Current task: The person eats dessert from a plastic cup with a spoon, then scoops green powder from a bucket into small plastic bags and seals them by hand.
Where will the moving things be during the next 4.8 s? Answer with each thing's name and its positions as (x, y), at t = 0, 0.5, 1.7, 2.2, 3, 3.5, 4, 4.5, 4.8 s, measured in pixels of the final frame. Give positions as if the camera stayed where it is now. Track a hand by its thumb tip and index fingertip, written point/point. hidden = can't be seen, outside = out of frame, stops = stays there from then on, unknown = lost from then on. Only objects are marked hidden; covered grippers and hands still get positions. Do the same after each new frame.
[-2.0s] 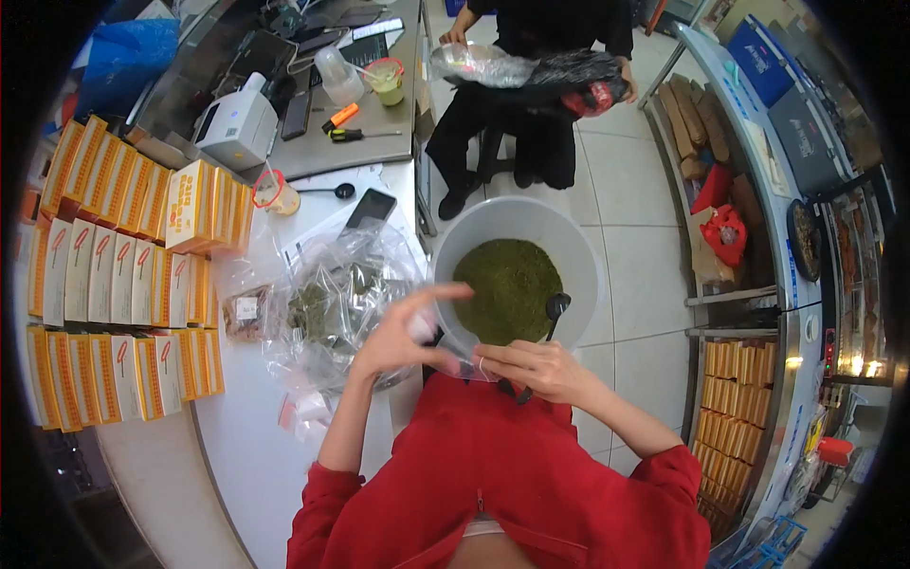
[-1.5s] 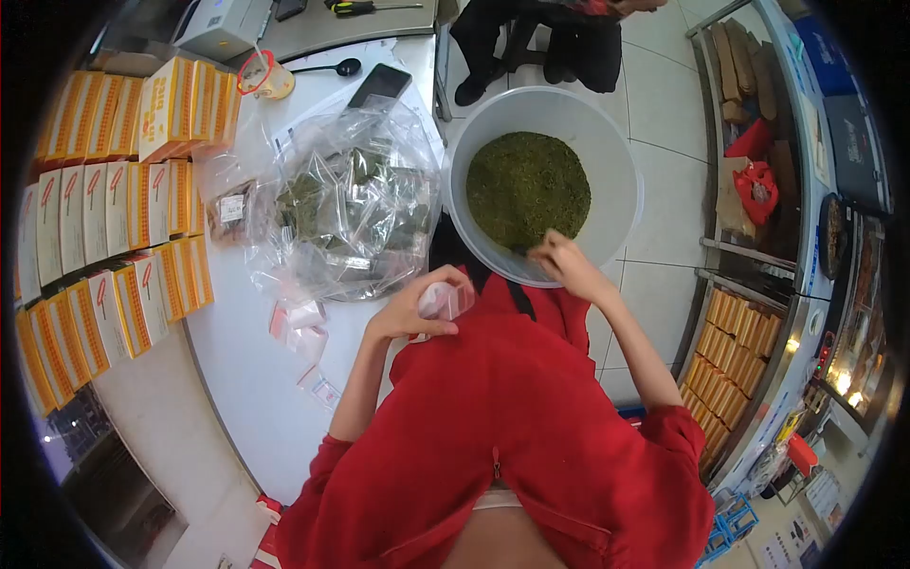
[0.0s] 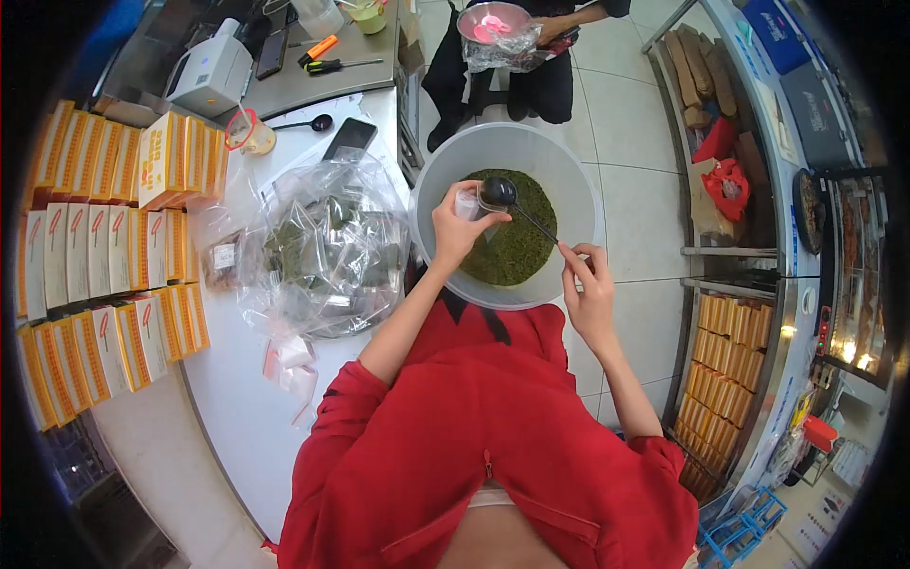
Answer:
black long-handled spoon: (532, 222) (532, 275) (548, 224) (516, 263) (513, 257) (479, 278) (489, 266) (502, 274) (532, 273)
bunch of empty small zip bags: (465, 205) (456, 219) (439, 256) (319, 280) (416, 269) (392, 275) (398, 269) (434, 259) (419, 254)
small clear zip bag: (488, 202) (484, 210) (478, 271) hidden hidden hidden hidden hidden hidden
small clear zip bag: hidden hidden hidden hidden (441, 246) (425, 254) (438, 245) (447, 225) (469, 208)
left hand: (506, 215)/(483, 189) (498, 226)/(475, 184) (469, 256)/(463, 252) (358, 276)/(330, 253) (449, 261)/(437, 249) (428, 262)/(428, 253) (438, 257)/(436, 251) (456, 251)/(447, 252) (449, 247)/(451, 249)
right hand: (573, 267)/(566, 243) (540, 262)/(532, 245) (503, 249)/(507, 244) (483, 265)/(495, 263) (476, 254)/(476, 237) (452, 273)/(448, 254) (462, 265)/(462, 251) (477, 239)/(476, 230) (506, 241)/(508, 221)

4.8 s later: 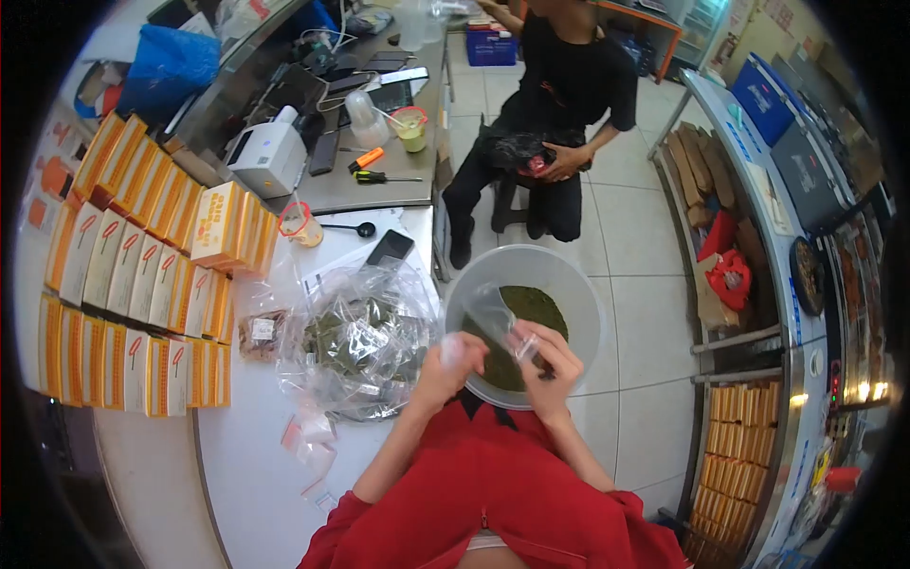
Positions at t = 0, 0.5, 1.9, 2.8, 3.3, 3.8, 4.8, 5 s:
black long-handled spoon: (540, 367) (553, 371) (511, 372) (549, 318) (553, 350) (550, 343) (489, 368) (466, 376)
bunch of empty small zip bags: (452, 350) (441, 337) (423, 369) (489, 320) (480, 335) (467, 337) (352, 376) (421, 359)
small clear zip bag: (493, 316) (482, 356) (444, 374) (507, 317) (516, 331) (508, 343) hidden hidden
left hand: (476, 346)/(478, 348) (466, 347)/(462, 351) (459, 395)/(449, 361) (521, 330)/(498, 308) (512, 341)/(511, 313) (494, 336)/(493, 334) (380, 362)/(356, 349) (435, 364)/(431, 342)
right hand: (521, 342)/(522, 327) (523, 381)/(508, 364) (542, 375)/(533, 372) (575, 365)/(571, 344) (546, 337)/(546, 317) (534, 343)/(535, 335) (467, 371)/(465, 359) (444, 382)/(446, 356)

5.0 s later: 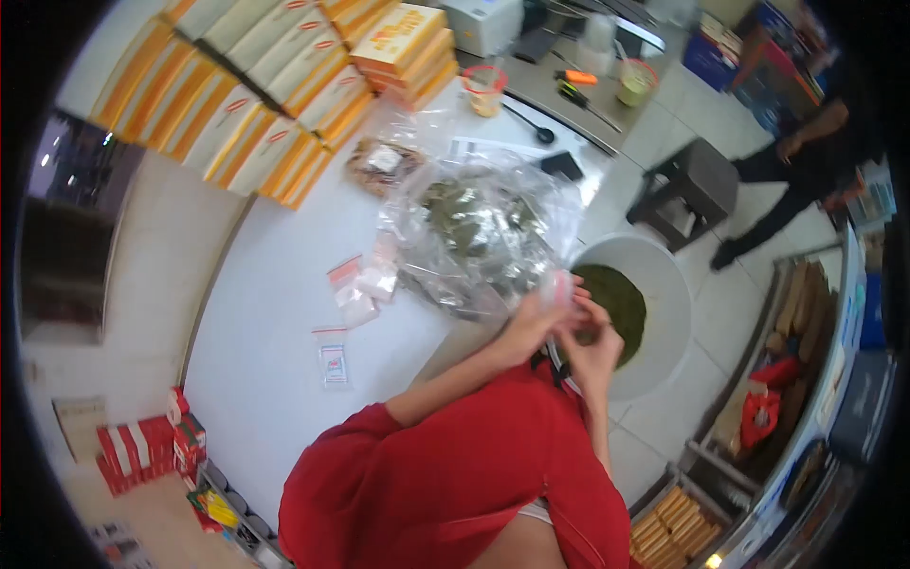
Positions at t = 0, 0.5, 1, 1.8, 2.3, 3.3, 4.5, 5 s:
black long-handled spoon: (586, 334) (654, 360) (644, 356) (672, 389) (654, 377) (584, 349) (620, 369) (674, 347)
bunch of empty small zip bags: (556, 290) (570, 289) (595, 321) (571, 243) (596, 337) (523, 305) (613, 300) (608, 292)
small clear zip bag: hidden hidden (618, 300) (641, 356) (608, 363) (545, 320) (634, 311) (644, 321)
left hand: (570, 305)/(574, 281) (604, 299)/(595, 297) (612, 328)/(605, 315) (610, 266)/(596, 276) (599, 351)/(631, 317) (546, 346)/(552, 305) (633, 326)/(636, 291) (636, 308)/(639, 303)
right hand: (563, 326)/(581, 305) (644, 324)/(665, 307) (626, 327)/(630, 320) (651, 370)/(660, 359) (620, 369)/(623, 352) (602, 363)/(593, 356) (639, 394)/(646, 373) (663, 327)/(667, 317)

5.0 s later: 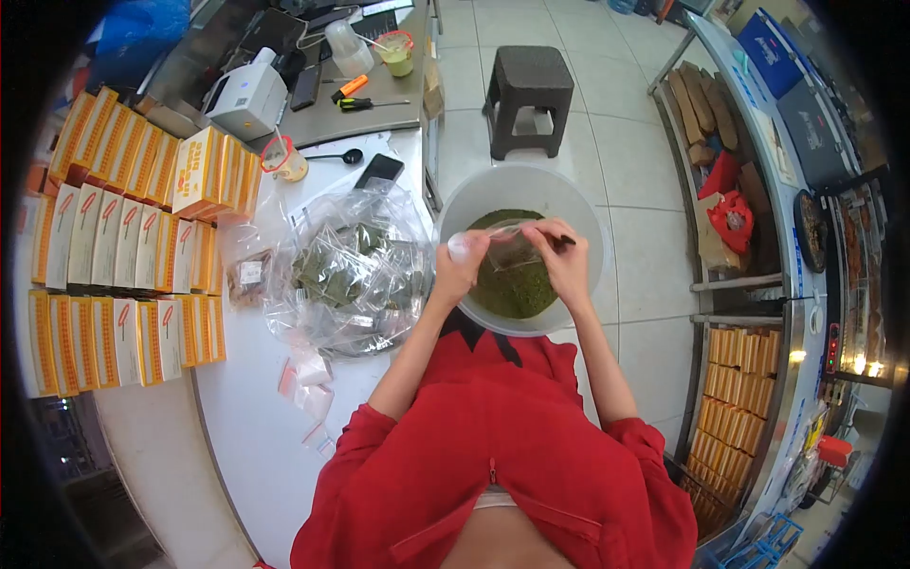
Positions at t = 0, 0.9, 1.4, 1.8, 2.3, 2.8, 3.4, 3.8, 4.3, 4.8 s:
black long-handled spoon: (557, 243) (551, 252) (492, 269) (530, 227) (513, 226) (514, 257) (528, 305) (531, 293) (563, 306) (521, 291)
bunch of empty small zip bags: (459, 248) (348, 270) (433, 260) (431, 241) (435, 235) (454, 262) (460, 314) (471, 319) (451, 297) (452, 348)
small clear zip bag: (510, 245) (385, 250) hidden hidden hidden hidden hidden hidden hidden hidden
small clear zip bag: hidden hidden hidden (482, 214) (461, 215) (475, 245) (461, 288) (466, 265) (490, 318) (469, 352)
left hand: (492, 241)/(498, 233) (382, 266)/(372, 252) (453, 259)/(448, 243) (465, 231)/(455, 235) (452, 213)/(436, 203) (475, 260)/(455, 244) (471, 313)/(464, 305) (482, 291)/(470, 302) (479, 316)/(477, 287) (462, 375)/(484, 349)
right hand: (531, 236)/(529, 224) (517, 247)/(516, 240) (460, 276)/(462, 264) (499, 218)/(505, 206) (483, 226)/(491, 218) (484, 256)/(492, 245) (486, 303)/(486, 293) (502, 277)/(503, 262) (520, 331)/(507, 311) (532, 297)/(522, 289)

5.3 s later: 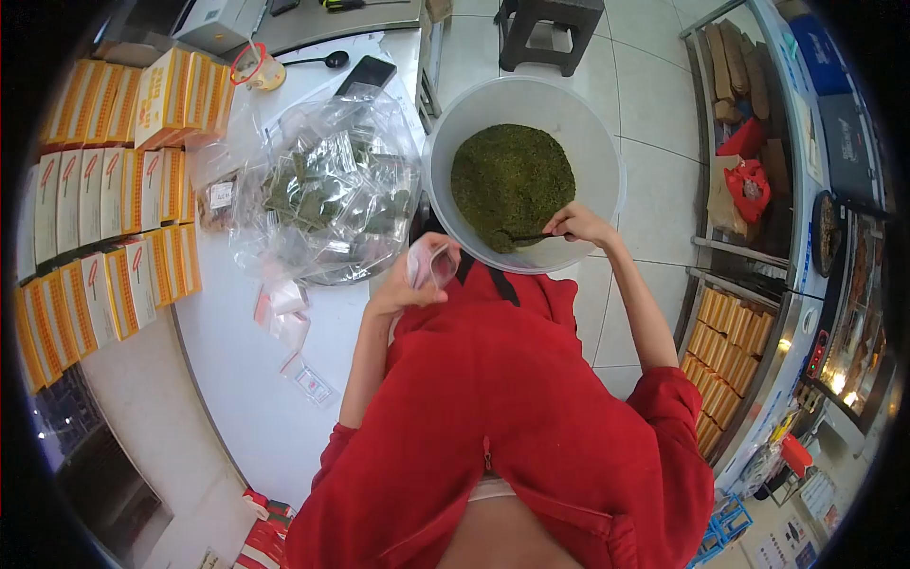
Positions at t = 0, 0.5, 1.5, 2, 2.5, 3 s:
black long-handled spoon: (526, 236) (566, 188) (580, 185) (541, 244) (608, 211) (612, 239)
bunch of empty small zip bags: (419, 263) (480, 181) (482, 179) (453, 222) (469, 207) (392, 216)
small clear zip bag: (442, 262) (503, 182) (537, 174) (500, 228) (539, 210) hidden
left hand: (447, 302)/(455, 247) (518, 201)/(493, 165) (517, 178)/(522, 155) (489, 220)/(488, 217) (489, 203)/(492, 194) (423, 192)/(399, 195)
right hand: (559, 234)/(548, 232) (597, 224)/(587, 216) (561, 187)/(565, 169) (525, 222)/(527, 216) (587, 218)/(580, 209) (611, 246)/(602, 237)

